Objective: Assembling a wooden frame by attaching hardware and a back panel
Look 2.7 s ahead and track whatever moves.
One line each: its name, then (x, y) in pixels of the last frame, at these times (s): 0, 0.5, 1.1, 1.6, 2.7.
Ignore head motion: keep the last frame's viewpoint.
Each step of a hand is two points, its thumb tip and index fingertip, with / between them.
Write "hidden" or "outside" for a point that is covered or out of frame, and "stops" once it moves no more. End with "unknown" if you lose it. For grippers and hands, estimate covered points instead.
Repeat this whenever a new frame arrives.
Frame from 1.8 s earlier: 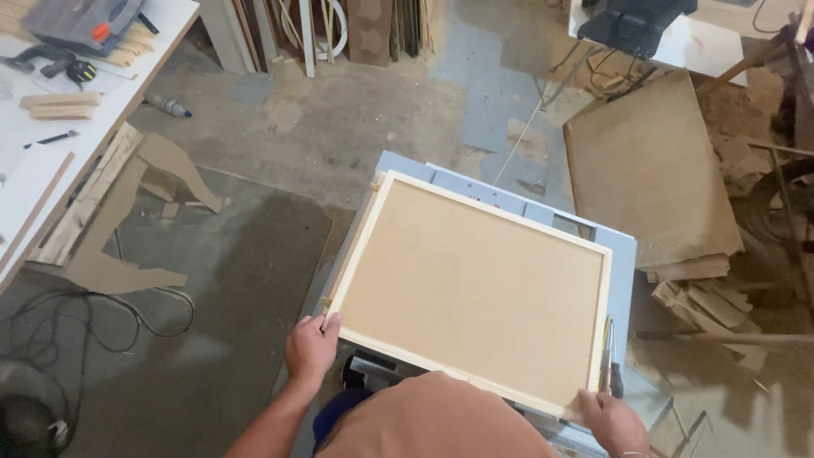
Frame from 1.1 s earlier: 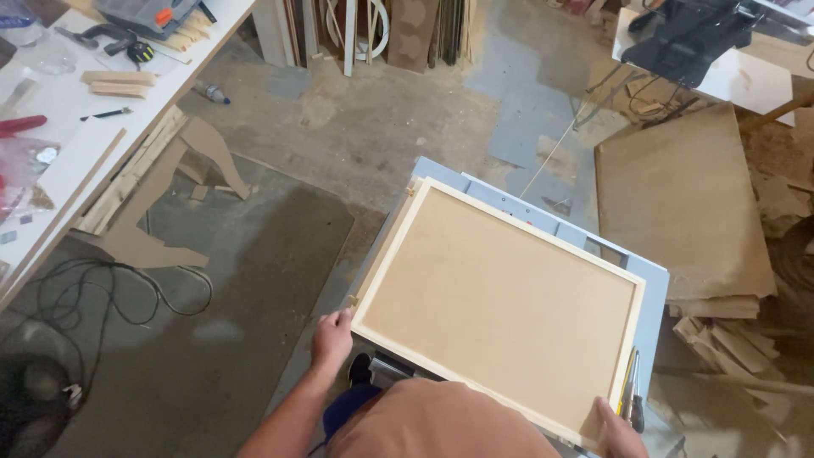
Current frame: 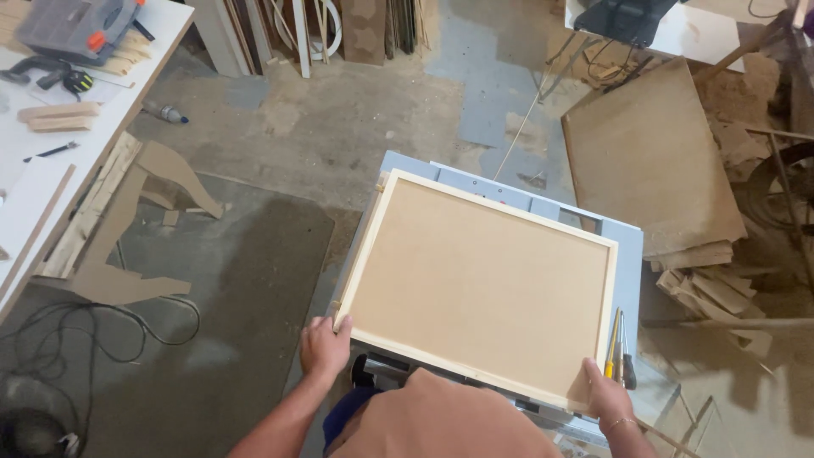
wooden framed box with MDF panel: (480, 290) (466, 290) (467, 273) (473, 285) (468, 278)
left hand: (346, 318)/(335, 331) (353, 347)/(351, 310) (354, 340)/(351, 307) (353, 345)/(355, 303) (336, 316)/(342, 299)
right hand: (589, 384)/(586, 370) (584, 359)/(582, 383) (590, 355)/(589, 381) (586, 352)/(600, 361) (416, 185)/(428, 193)

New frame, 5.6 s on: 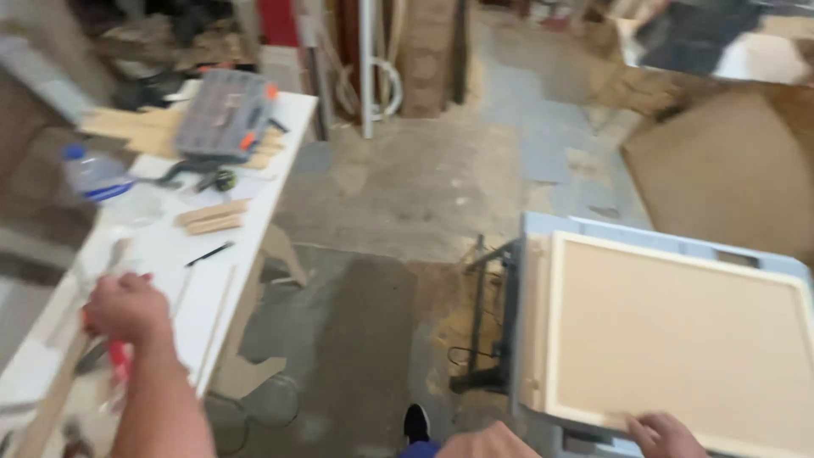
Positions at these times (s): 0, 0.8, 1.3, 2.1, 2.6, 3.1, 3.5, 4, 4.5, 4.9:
clear plastic bag of hardware: hidden (625, 370) (655, 376) (645, 364) (650, 369) (648, 371) (675, 375) (671, 371) (650, 371) (650, 364)
left hand: (126, 280)/(126, 285) (638, 337)/(637, 351) (639, 370)/(632, 367) (645, 374)/(635, 368) (647, 387)/(650, 360) (644, 381)/(643, 359) (675, 392)/(677, 386) (672, 398)/(670, 392) (658, 390)/(653, 383) (666, 395)/(663, 393)

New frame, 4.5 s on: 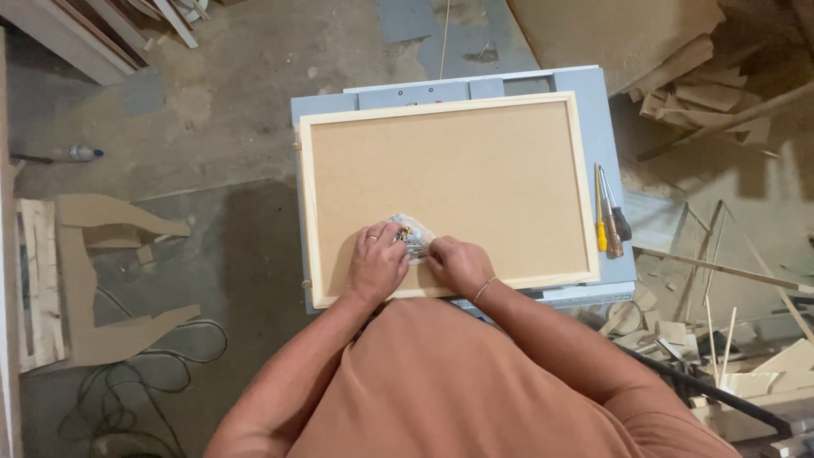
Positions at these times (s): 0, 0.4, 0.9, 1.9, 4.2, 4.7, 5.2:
clear plastic bag of hardware: (410, 238) (406, 232) (408, 231) (425, 248) outside outside outside
left hand: (407, 257)/(400, 252) (411, 260)/(411, 258) (408, 252)/(408, 251) (439, 281)/(423, 234) outside outside outside
right hand: (429, 259)/(436, 255) (424, 264)/(428, 258) (421, 254)/(412, 253) (448, 218)/(452, 223) unknown

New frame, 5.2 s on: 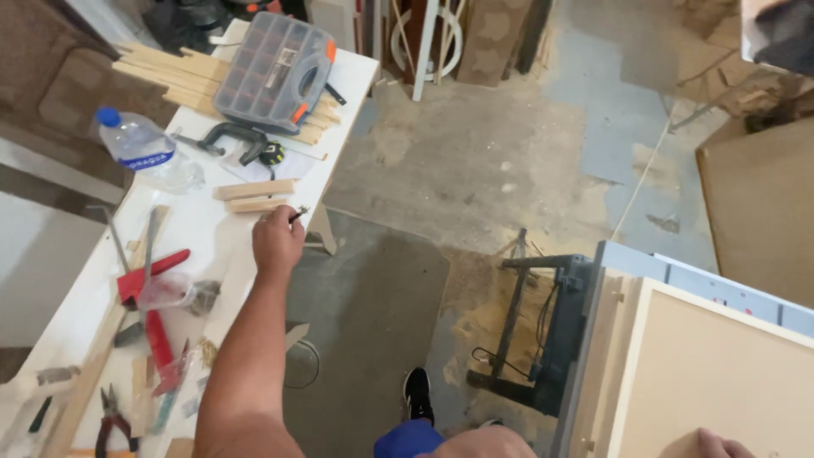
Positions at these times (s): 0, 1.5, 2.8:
thin black magnetic bit holder: (296, 215) (712, 425) (690, 412)
left hand: (296, 222)/(294, 217) (727, 443)/(727, 436) (699, 428)/(705, 425)
right hand: (717, 426)/(711, 440) (745, 434)/(741, 431) (755, 440)/(749, 421)

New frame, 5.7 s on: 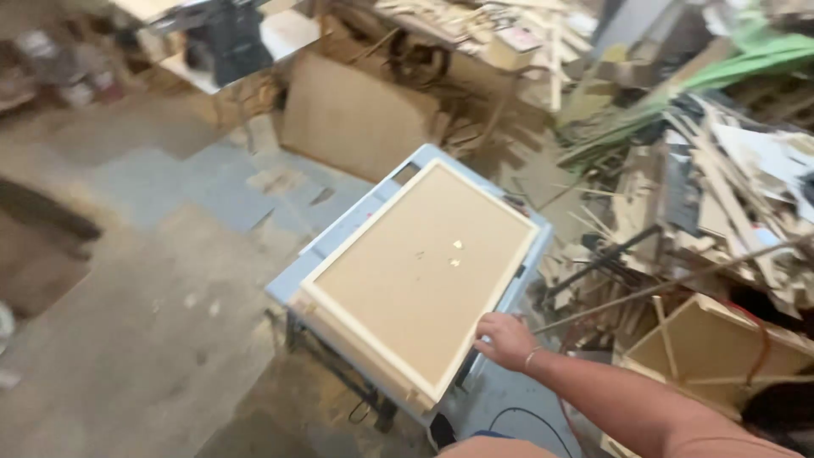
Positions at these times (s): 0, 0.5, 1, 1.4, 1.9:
small brass hanger plate: (458, 244) (458, 244) (460, 246) (475, 251) (495, 257)
right hand: (473, 343)/(481, 340) (495, 267)/(500, 268) (477, 237)/(470, 238) (475, 250)/(478, 247) (520, 227)/(524, 227)

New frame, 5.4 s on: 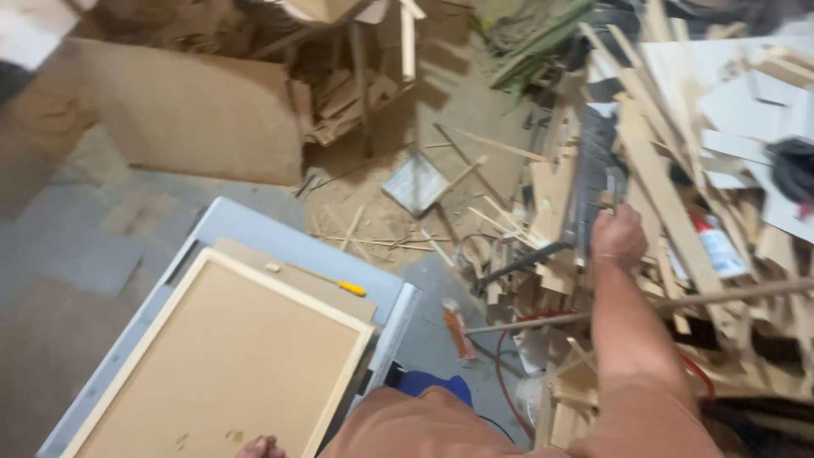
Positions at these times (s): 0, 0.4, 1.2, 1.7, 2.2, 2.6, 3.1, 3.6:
small brass hanger plate: hidden (279, 457) outside outside outside outside outside outside
small brass hanger plate: (234, 435) (234, 435) (234, 435) (229, 452) outside stops
yellow screwdriver: (338, 284) (341, 289) (259, 364) (242, 412) stops
left hand: (264, 442)/(272, 453) outside outside outside outside outside outside outside
right hand: (600, 214)/(610, 215) (356, 303)/(357, 287) (261, 371)/(263, 352) outside outside outside outside outside

